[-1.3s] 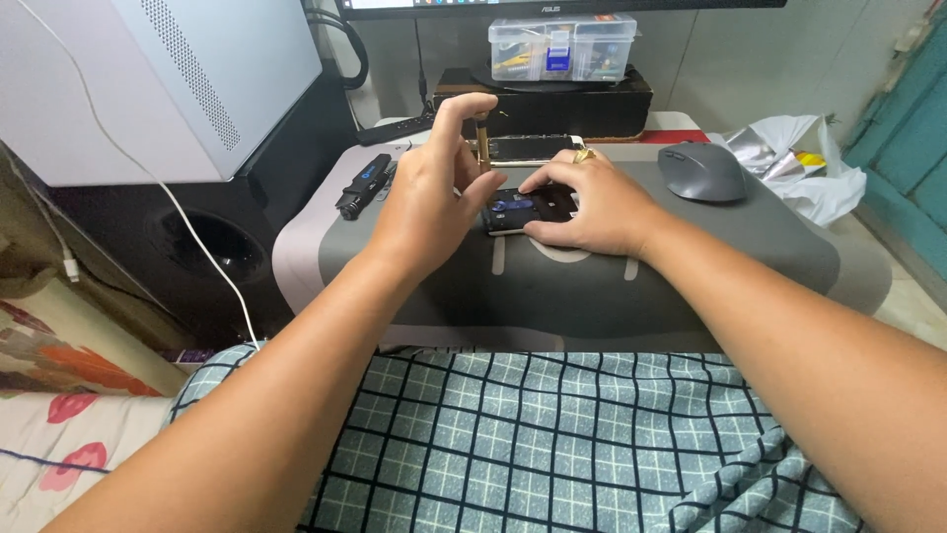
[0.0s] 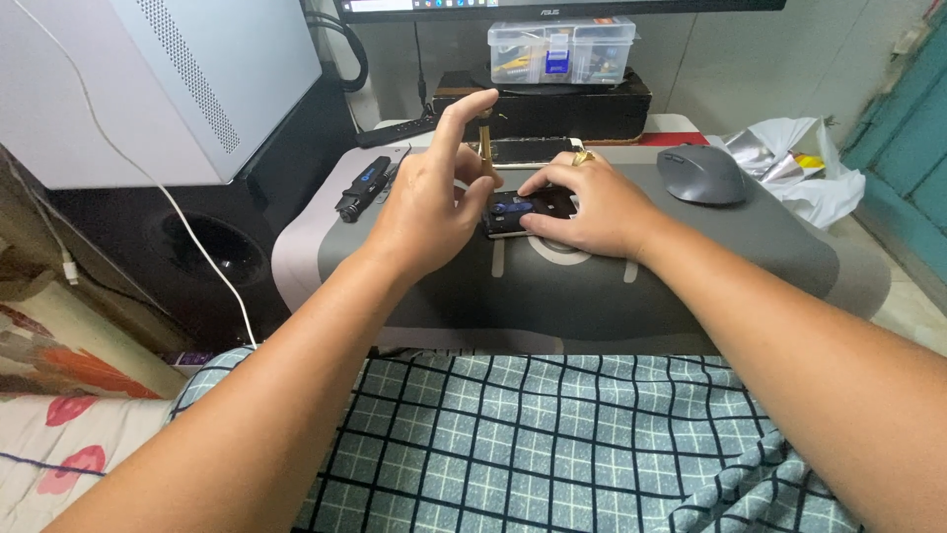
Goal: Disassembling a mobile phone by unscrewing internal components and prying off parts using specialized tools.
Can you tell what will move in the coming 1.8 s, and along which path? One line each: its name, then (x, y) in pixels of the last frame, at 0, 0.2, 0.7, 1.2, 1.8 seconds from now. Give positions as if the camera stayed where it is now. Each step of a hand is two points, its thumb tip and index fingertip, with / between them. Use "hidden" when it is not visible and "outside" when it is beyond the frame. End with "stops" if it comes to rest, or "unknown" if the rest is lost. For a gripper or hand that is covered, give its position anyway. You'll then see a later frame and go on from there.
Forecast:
gold precision screwdriver: (485, 152) (480, 152) (412, 126) (402, 132) (399, 127)
left hand: (481, 180)/(486, 86) (480, 188)/(476, 88) (419, 139)/(373, 67) (418, 134)/(398, 125) (414, 122)/(394, 108)

